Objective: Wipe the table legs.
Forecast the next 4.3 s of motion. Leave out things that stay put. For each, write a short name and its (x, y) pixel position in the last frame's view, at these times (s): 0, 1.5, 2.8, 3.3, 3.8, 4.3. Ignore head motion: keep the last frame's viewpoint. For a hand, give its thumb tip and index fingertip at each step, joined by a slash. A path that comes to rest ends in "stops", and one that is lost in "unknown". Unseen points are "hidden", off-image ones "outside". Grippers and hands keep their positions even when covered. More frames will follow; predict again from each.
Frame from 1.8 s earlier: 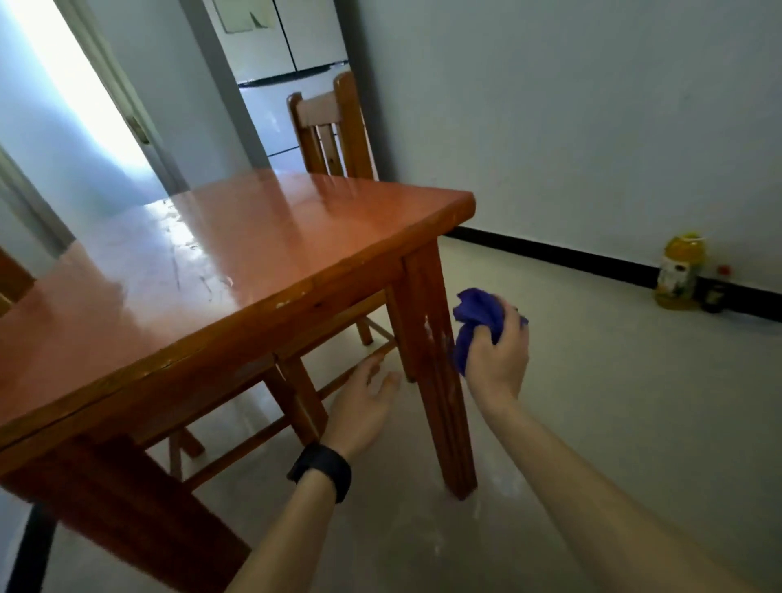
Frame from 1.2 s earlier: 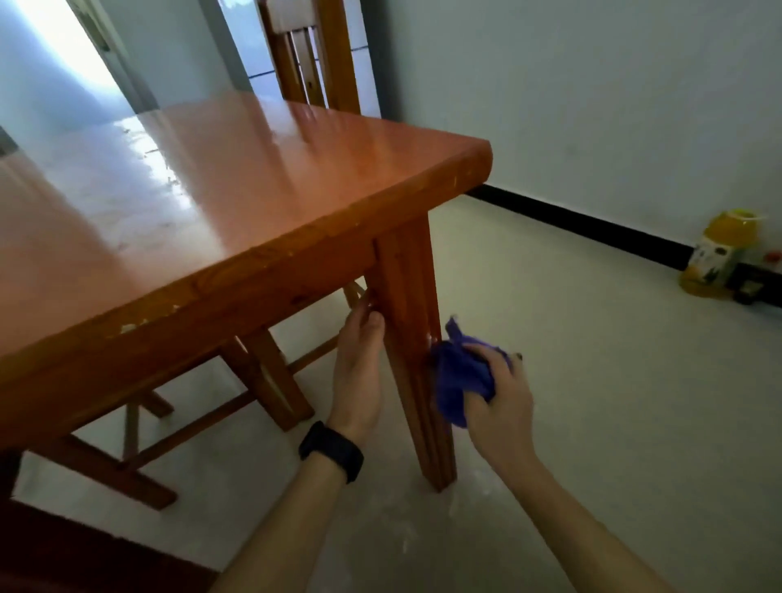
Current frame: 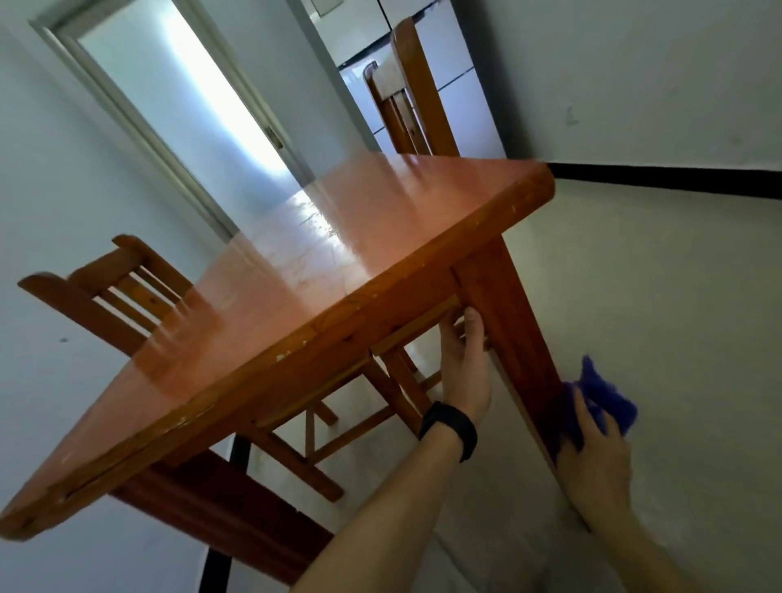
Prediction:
blue cloth: (599, 403) (526, 281) (579, 422) (576, 456) (573, 487) (549, 482)
left hand: (477, 307)/(473, 294) (489, 324)/(470, 308) unknown
right hand: (565, 431)/(578, 382) (532, 262)/(526, 281) (583, 401)/(590, 422) unknown

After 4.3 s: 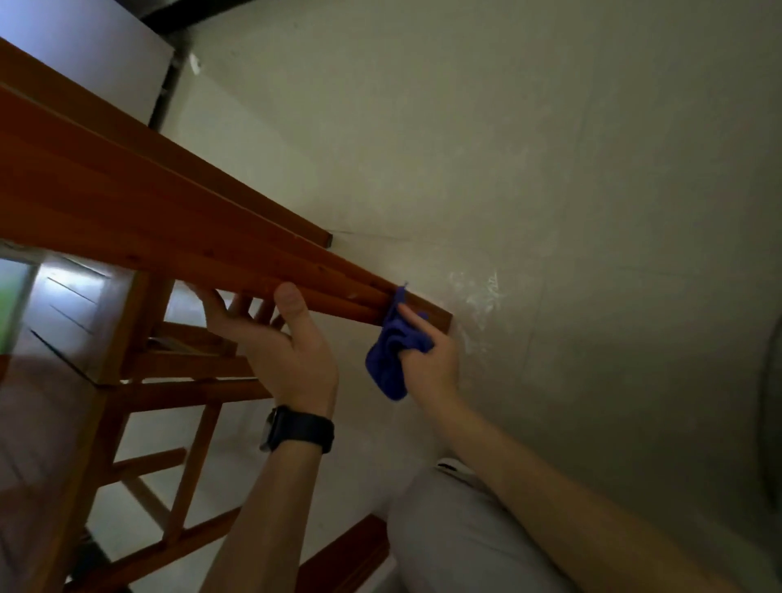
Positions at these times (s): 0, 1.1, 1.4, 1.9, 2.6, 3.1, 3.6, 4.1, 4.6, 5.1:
blue cloth: (393, 350) (388, 327) (396, 357) (335, 387) (401, 384) (405, 359) (408, 349) (321, 259) (443, 321) (463, 336)
left hand: (286, 284)/(213, 287) (241, 336)/(254, 285) (269, 339)/(278, 299) (311, 365)/(300, 356) (390, 370)/(380, 359) (328, 331)/(256, 291) (311, 299)/(243, 280) (310, 308)/(243, 284) (313, 299)/(241, 277) (314, 303)/(245, 283)
right hand: (397, 340)/(397, 311) (393, 320)/(395, 283) (394, 346)/(389, 343) (370, 365)/(368, 342) (393, 363)/(405, 365) (409, 367)/(411, 356) (407, 346)/(417, 338) (302, 218)/(317, 267) (425, 288)/(425, 308) (461, 327)/(460, 322)

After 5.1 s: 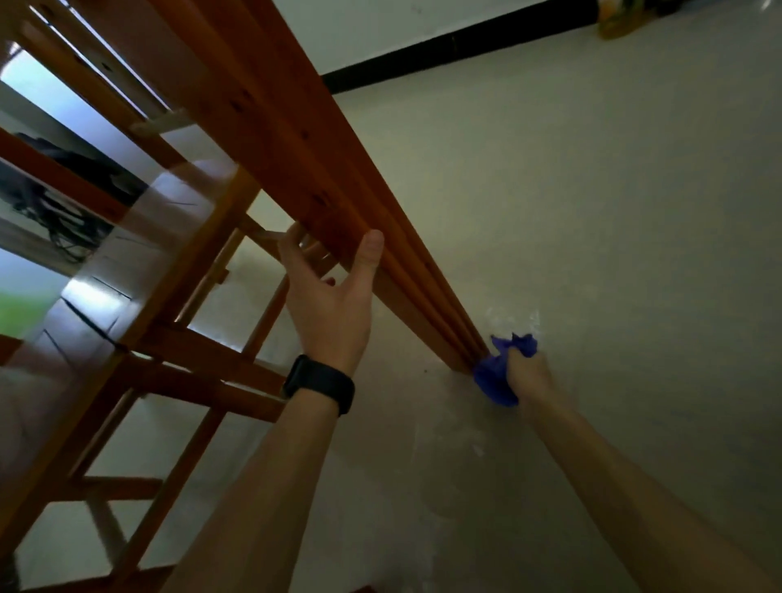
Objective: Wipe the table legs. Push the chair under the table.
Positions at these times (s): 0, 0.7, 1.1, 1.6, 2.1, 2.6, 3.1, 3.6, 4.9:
blue cloth: (500, 369) (489, 459) (604, 564) hidden hidden hidden hidden hidden hidden
wooden slat-back chair: (55, 410) (55, 410) (55, 410) (55, 410) (55, 410) (55, 410) (55, 410) (55, 410) outside
left hand: (380, 233)/(312, 213) (387, 262)/(325, 246) (510, 555)/(490, 516) unknown
right hand: (498, 358)/(497, 355) (484, 435)/(466, 430) (605, 580)/(581, 479) unknown

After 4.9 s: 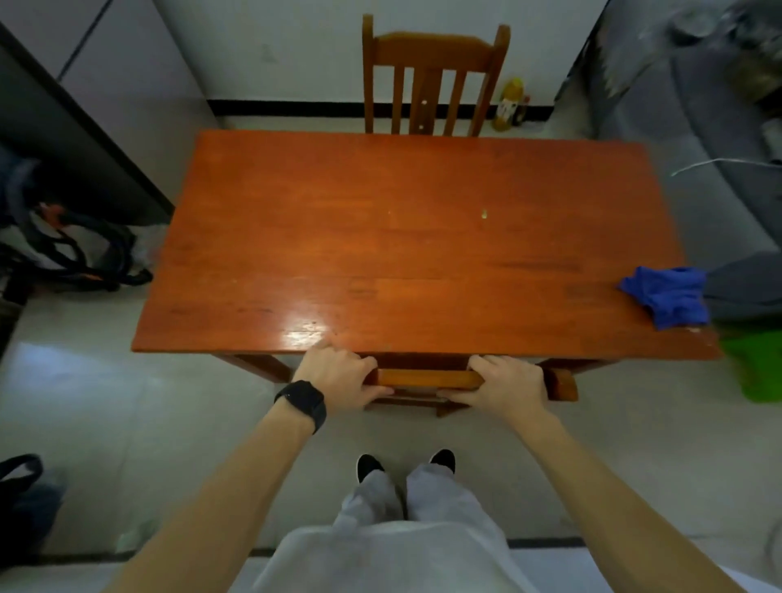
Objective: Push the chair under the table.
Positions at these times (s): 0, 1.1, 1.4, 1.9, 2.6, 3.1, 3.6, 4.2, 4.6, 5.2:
wooden slat-back chair: (422, 385) (420, 375) (414, 377) (432, 401) stops
wooden slat-back chair: (430, 79) (430, 79) (430, 79) (430, 79) (430, 79) (430, 79) (430, 79) (430, 79) (434, 74) (428, 98)
left hand: (393, 386)/(366, 369) (391, 377)/(360, 370) (397, 381)/(362, 377) (617, 289)/(597, 270) outside (767, 135)/(751, 128) (641, 76)/(621, 74) (524, 9)/(507, 29) outside/(465, 28) (462, 24)/(481, 44)
right hand: (444, 399)/(475, 382) (438, 383)/(475, 372) (441, 384)/(472, 374) (719, 323)/(704, 310) outside outside (702, 29)/(679, 28) outside outside (435, 25)/(414, 30)

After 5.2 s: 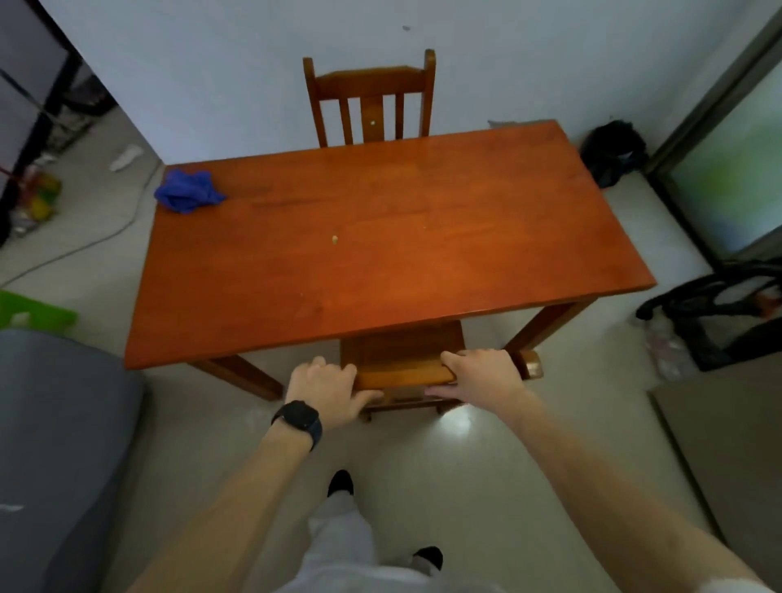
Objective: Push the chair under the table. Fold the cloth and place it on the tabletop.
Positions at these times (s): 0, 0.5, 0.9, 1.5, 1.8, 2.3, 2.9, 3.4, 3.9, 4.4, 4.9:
blue cloth: (187, 191) (187, 191) (187, 191) (187, 191) (187, 191) (187, 191) (187, 191) (173, 195) (64, 168) (11, 161) (24, 122)
wooden slat-back chair: (409, 373) (420, 351) (418, 351) (420, 359) stops
left hand: (379, 389)/(344, 382) (396, 349)/(359, 346) (396, 349)/(358, 349) (186, 369)/(180, 337) (51, 361)/(55, 334) (13, 275)/(28, 258) (122, 178)/(138, 169) (165, 178)/(177, 178) (46, 163)/(70, 157) (7, 129)/(22, 136) (3, 92)/(17, 95)
right hand: (423, 390)/(454, 373) (436, 345)/(468, 333) (431, 352)/(453, 330) (239, 392)/(243, 363) (107, 366)/(116, 337) (94, 301)/(108, 283) (146, 182)/(177, 185) (173, 185)/(183, 186) (54, 172)/(53, 156) (18, 154)/(27, 149) (25, 124)/(40, 117)

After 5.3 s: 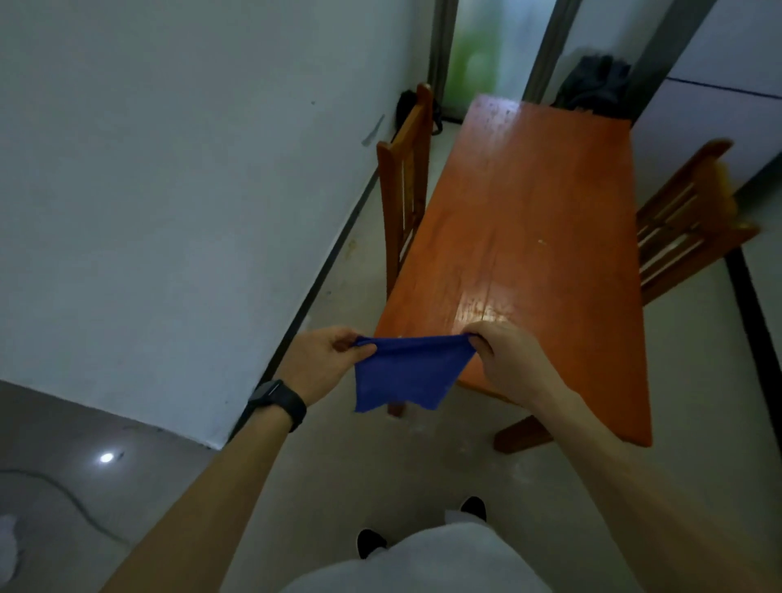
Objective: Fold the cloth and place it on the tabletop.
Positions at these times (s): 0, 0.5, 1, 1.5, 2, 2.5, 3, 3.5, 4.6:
blue cloth: (409, 369) (451, 352) (477, 289) (464, 313) (464, 316) (465, 317) (465, 326) (458, 338) (418, 338)
left hand: (374, 344)/(372, 340) (422, 300)/(424, 299) (470, 242)/(460, 251) (433, 314)/(436, 311) (444, 314)/(444, 301) (465, 312)/(459, 289) (441, 310)/(448, 301) (424, 361)/(432, 345) (410, 343)/(415, 325)
right hand: (476, 336)/(462, 333) (512, 324)/(511, 325) (525, 251)/(524, 262) (495, 333)/(494, 330) (491, 325)/(493, 320) (478, 310)/(492, 297) (501, 328)/(493, 314) (484, 352)/(485, 340) (432, 337)/(445, 320)

